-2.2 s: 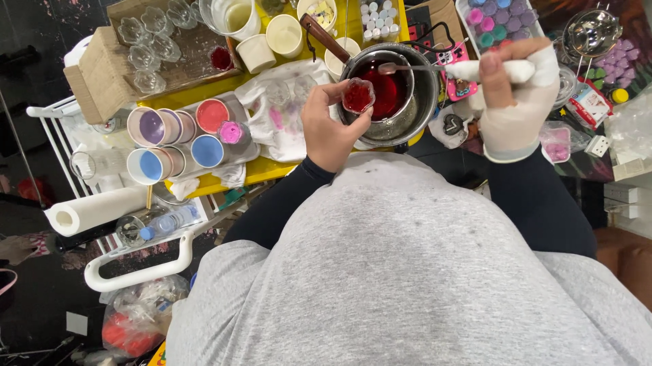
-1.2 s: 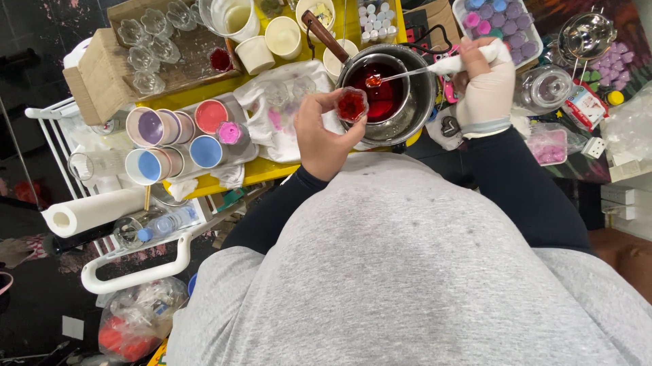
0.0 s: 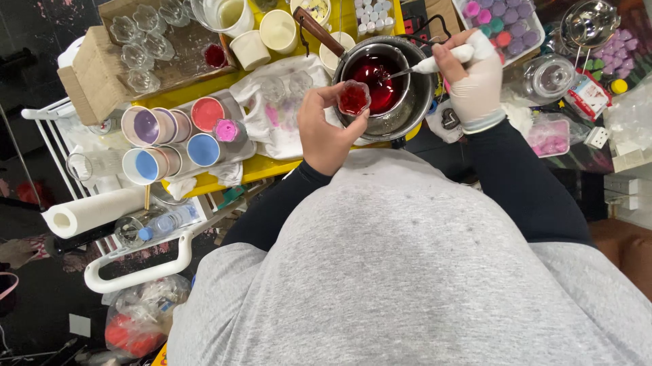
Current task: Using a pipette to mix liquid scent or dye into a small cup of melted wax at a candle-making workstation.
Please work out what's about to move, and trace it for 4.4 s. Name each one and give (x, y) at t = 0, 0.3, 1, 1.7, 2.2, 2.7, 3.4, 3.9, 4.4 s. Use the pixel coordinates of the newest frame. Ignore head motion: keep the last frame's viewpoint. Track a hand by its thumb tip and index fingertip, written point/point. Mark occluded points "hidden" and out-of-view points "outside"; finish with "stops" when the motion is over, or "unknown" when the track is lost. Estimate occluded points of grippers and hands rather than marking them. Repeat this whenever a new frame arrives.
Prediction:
long metal spoon with white-wrapped handle: (418, 67) (414, 73) (434, 69) (428, 63) (420, 68) (425, 75) (418, 68) (418, 68) (433, 70)
right hand: (438, 48)/(445, 50) (439, 48)/(443, 53) (475, 44)/(478, 52) (455, 41)/(462, 45) (452, 43)/(455, 47) (467, 50)/(469, 58) (440, 48)/(450, 52) (448, 43)/(450, 49) (478, 42)/(479, 56)

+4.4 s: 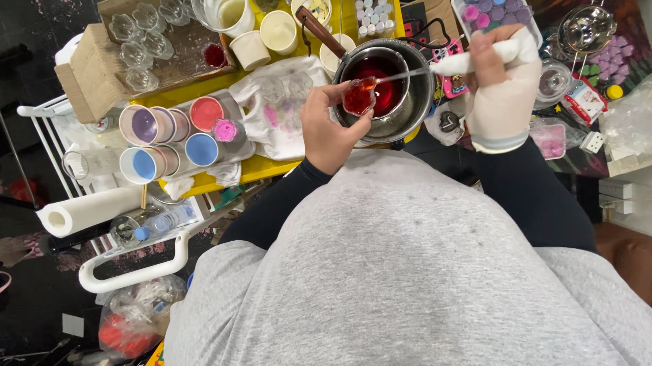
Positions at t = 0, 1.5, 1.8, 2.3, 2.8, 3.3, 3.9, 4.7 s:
small flower-shaped glass cup of red wax: (359, 99) (353, 99) (357, 98) (354, 97) (345, 95) (351, 98) (352, 99) (346, 99)
long metal spoon with white-wrapped handle: (436, 68) (440, 58) (429, 82) (445, 61) (414, 73) (437, 62) (422, 93) (418, 73)
left hand: (367, 113)/(345, 89) (363, 113)/(341, 91) (366, 112)/(344, 90) (365, 110)/(342, 86) (356, 108)/(332, 85) (362, 111)/(339, 90) (362, 111)/(340, 89) (357, 112)/(334, 94)
right hand: (481, 41)/(482, 55) (487, 32)/(487, 40) (468, 66)/(474, 67) (478, 48)/(484, 55) (442, 49)/(445, 55) (485, 35)/(483, 48) (455, 95)/(466, 95) (453, 52)/(454, 59)

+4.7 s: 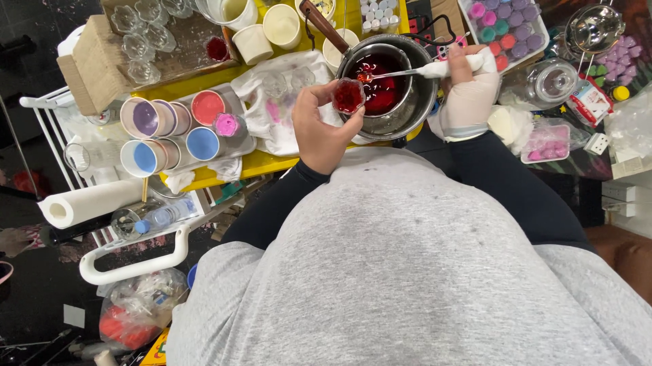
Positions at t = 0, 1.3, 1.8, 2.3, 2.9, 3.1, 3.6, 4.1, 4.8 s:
long metal spoon with white-wrapped handle: (421, 70) (412, 72) (437, 62) (418, 88) (427, 65) (414, 71) (434, 57) (423, 92) (417, 72)
right hand: (456, 48)/(457, 56) (431, 56)/(439, 58) (475, 38)/(480, 45) (451, 79)/(460, 82) (450, 48)/(461, 50) (435, 50)/(444, 53) (475, 32)/(476, 41) (450, 85)/(463, 92) (437, 52)/(445, 59)

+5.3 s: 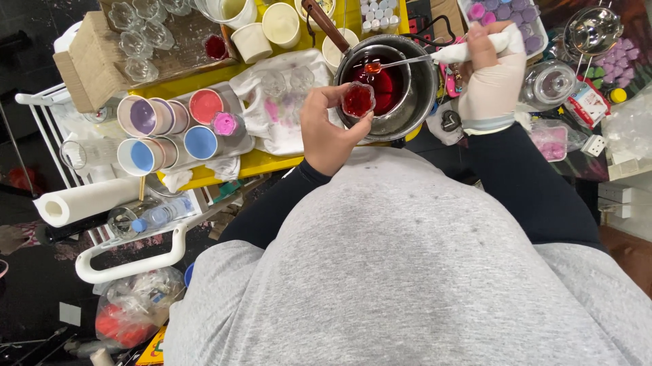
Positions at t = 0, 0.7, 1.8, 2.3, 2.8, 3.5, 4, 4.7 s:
long metal spoon with white-wrapped handle: (437, 56) (441, 79) (439, 59) (432, 91) (419, 73) (447, 59) (430, 100) (419, 75)
right hand: (479, 30)/(481, 39) (482, 74)/(489, 72) (488, 31)/(488, 40) (464, 88)/(474, 93) (438, 54)/(447, 57) (496, 33)/(495, 42) (456, 102)/(469, 102) (442, 54)/(449, 58)

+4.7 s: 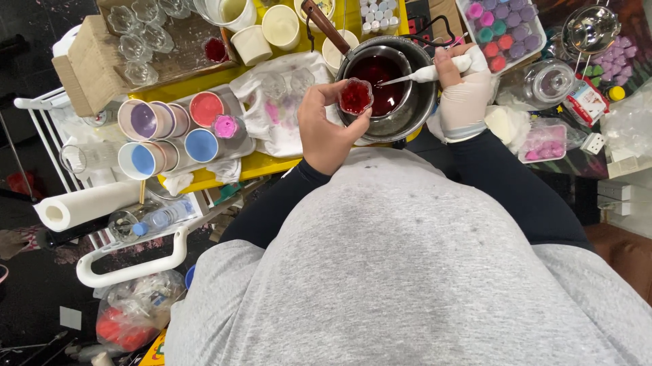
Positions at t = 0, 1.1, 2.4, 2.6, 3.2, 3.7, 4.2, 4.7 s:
long metal spoon with white-wrapped handle: (418, 75) (426, 105) (444, 64) (439, 79) (452, 68) (416, 75) (442, 59) (423, 98)
right hand: (441, 54)/(447, 58) (450, 111)/(467, 110) (493, 38)/(492, 52) (483, 59)/(486, 68) (488, 54)/(493, 58) (439, 53)/(443, 57) (488, 37)/(490, 45) (448, 108)/(464, 107)

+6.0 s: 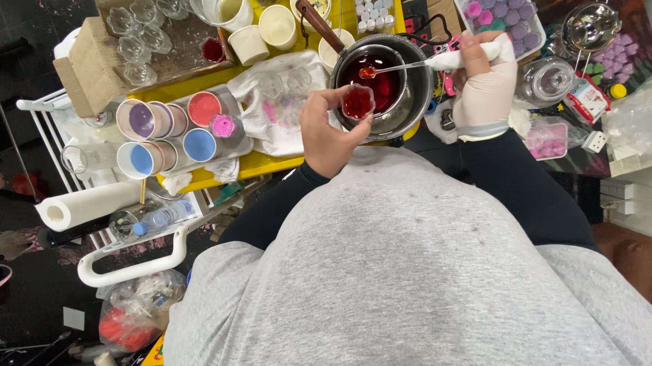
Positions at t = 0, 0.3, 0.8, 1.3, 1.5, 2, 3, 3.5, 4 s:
long metal spoon with white-wrapped handle: (431, 62) (430, 77) (452, 74) (417, 75) (421, 71) (441, 69) (414, 79) (440, 63) (424, 99)
right hand: (471, 39)/(473, 47) (474, 52)/(476, 64) (492, 67)/(500, 69) (437, 56)/(443, 59) (453, 49)/(456, 55) (492, 46)/(490, 63) (436, 58)/(440, 63) (484, 38)/(485, 45) (448, 101)/(463, 102)

